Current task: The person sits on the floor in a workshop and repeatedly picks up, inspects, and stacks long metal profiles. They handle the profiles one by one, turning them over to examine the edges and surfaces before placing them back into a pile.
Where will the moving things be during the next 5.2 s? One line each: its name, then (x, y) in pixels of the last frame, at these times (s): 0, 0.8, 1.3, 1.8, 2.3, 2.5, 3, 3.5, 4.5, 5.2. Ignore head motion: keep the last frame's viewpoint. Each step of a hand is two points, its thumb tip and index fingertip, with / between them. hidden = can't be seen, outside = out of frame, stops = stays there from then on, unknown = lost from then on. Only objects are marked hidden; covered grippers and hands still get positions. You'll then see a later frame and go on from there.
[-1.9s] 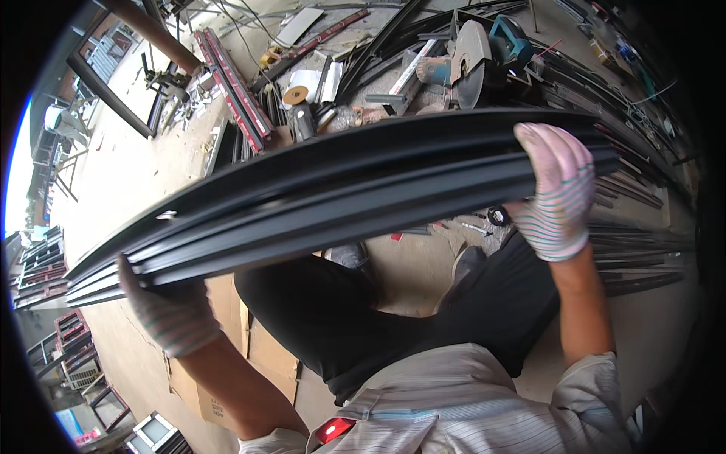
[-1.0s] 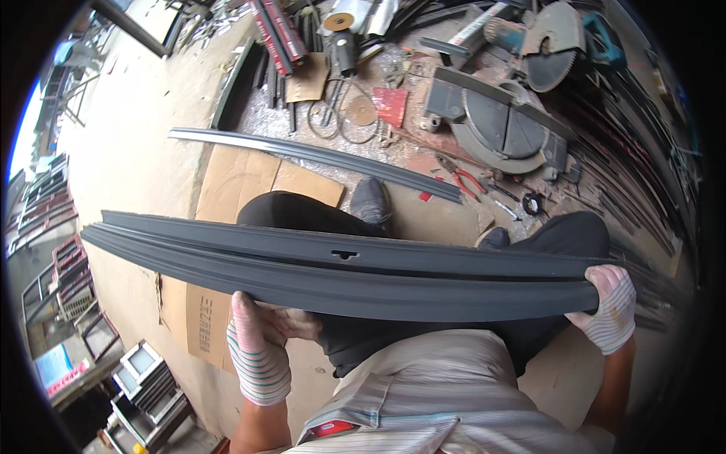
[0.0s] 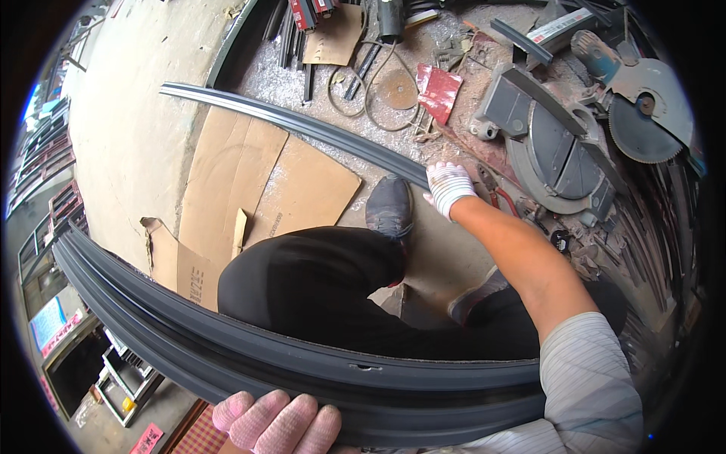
wide dark grey metal profile with a slot and red film: (357, 397) (362, 402) outside outside outside outside outside outside outside outside
narrow dark grey metal profile with red film: (297, 123) (310, 114) hidden hidden hidden hidden hidden (694, 285) outside (337, 427)
left hand: outside/(328, 411) (375, 452)/(353, 406) (355, 412)/(364, 429) (470, 391)/(484, 378) (531, 306)/(570, 231) (533, 285)/(560, 221) (536, 310)/(572, 262) (516, 322)/(580, 290) (189, 320)/(149, 297) (341, 421)/(305, 344)
right hand: (428, 194)/(434, 173) (457, 175)/(470, 173) (552, 210)/(549, 185) unknown

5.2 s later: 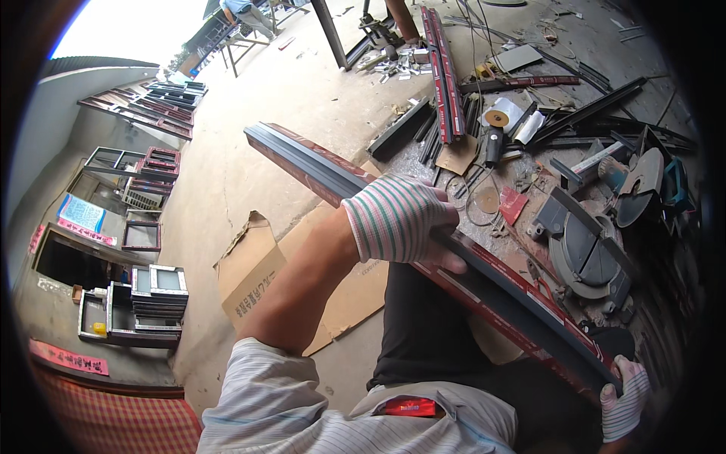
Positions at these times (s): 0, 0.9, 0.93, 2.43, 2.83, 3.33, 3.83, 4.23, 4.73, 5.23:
wide dark grey metal profile with a slot and red film: (448, 278) (417, 258) (420, 256) (524, 347) stops
narrow dark grey metal profile with red film: (459, 250) (430, 235) (429, 233) (548, 331) stops
left hand: (450, 273)/(449, 223) (413, 241)/(405, 205) (414, 241)/(407, 203) (459, 305)/(498, 263) (456, 302)/(498, 262) (454, 299)/(499, 260) (454, 299)/(499, 261) (460, 303)/(503, 265) stops
right hand: (604, 387)/(621, 361) (604, 378)/(618, 365) (603, 381)/(618, 367) (584, 366)/(593, 366) stops

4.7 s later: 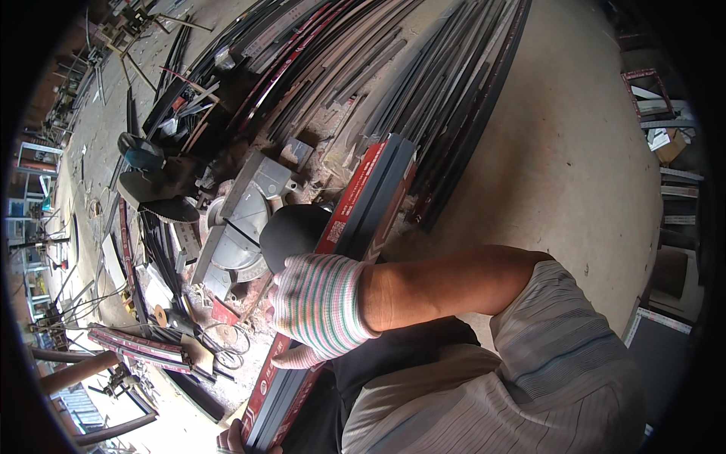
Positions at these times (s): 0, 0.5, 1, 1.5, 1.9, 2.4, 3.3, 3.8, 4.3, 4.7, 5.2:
right hand: (286, 358)/(303, 315) (283, 356)/(299, 315) (286, 354)/(303, 313) (324, 347)/(306, 280) (342, 325)/(321, 255) (335, 329)/(324, 251) (333, 330)/(330, 257) (335, 331)/(331, 257) (334, 329)/(327, 254) (332, 331)/(319, 253) (339, 324)/(323, 248)

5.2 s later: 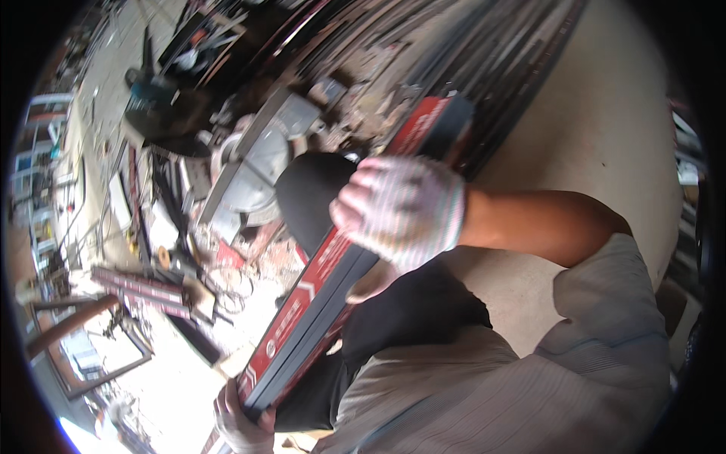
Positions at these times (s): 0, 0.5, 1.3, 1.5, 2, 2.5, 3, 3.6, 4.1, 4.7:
wide dark grey metal profile with a slot and red film: (306, 358) (288, 376) (305, 365) (283, 379) (273, 390) (256, 409) (254, 401) (258, 397) (240, 418) (234, 413)
narrow dark grey metal profile with red film: (286, 338) (277, 356) (289, 342) (268, 358) (258, 376) (240, 401) (237, 393) (237, 388) (225, 411) (220, 406)
left hand: (274, 402)/(229, 375) (290, 403)/(234, 377) (291, 401)/(235, 376) (291, 397)/(234, 371) (290, 393)/(237, 371) (252, 424)/(217, 406) (239, 418)/(213, 409) (233, 413)/(225, 412) (202, 435)/(206, 432) (196, 434)/(196, 430)
right hand: (363, 294)/(358, 204) (378, 280)/(347, 201) (298, 331)/(246, 188) (318, 366)/(274, 303) (304, 370)/(262, 325) (320, 344)/(273, 300) (324, 319)/(281, 279) (319, 322)/(274, 276) (309, 317)/(277, 263) (306, 316)/(280, 256)

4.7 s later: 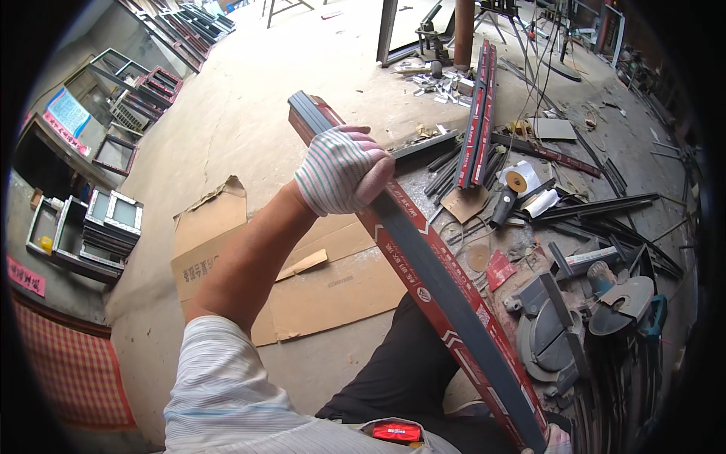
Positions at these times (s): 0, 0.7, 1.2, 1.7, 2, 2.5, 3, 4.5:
wide dark grey metal profile with a slot and red film: (422, 291) (418, 299) (434, 310) (533, 256) (533, 237) (524, 199) (511, 162) (499, 140)
narrow dark grey metal profile with red film: (441, 276) (436, 281) (447, 287) (546, 235) (543, 225) (535, 194) (519, 162) (504, 143)
left hand: (385, 167)/(385, 165) (341, 214)/(377, 201) (350, 210)/(410, 204) (506, 184)/(539, 197) (522, 178)/(540, 192) (512, 151)/(524, 169) (518, 185)/(523, 199) (485, 198)/(488, 215)
right hand: (525, 448)/(550, 423) (517, 450)/(555, 423) outside outside/(582, 448) outside/(591, 430) outside/(569, 427) (496, 358)/(537, 343) (482, 209)/(502, 214)

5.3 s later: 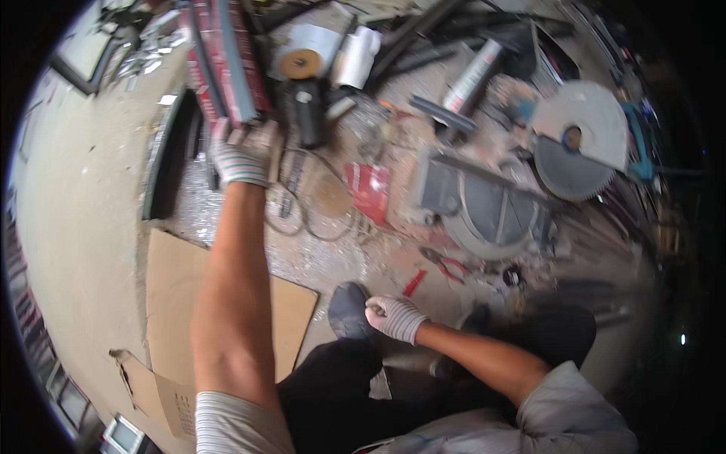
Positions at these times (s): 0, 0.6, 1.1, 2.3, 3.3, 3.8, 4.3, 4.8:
right hand: (367, 312)/(371, 307) (423, 337)/(426, 339) (421, 332)/(422, 330) (429, 337)/(428, 335) (598, 381)/(590, 368) (603, 351)/(596, 344) (510, 330)/(500, 333) (492, 334)/(482, 342)

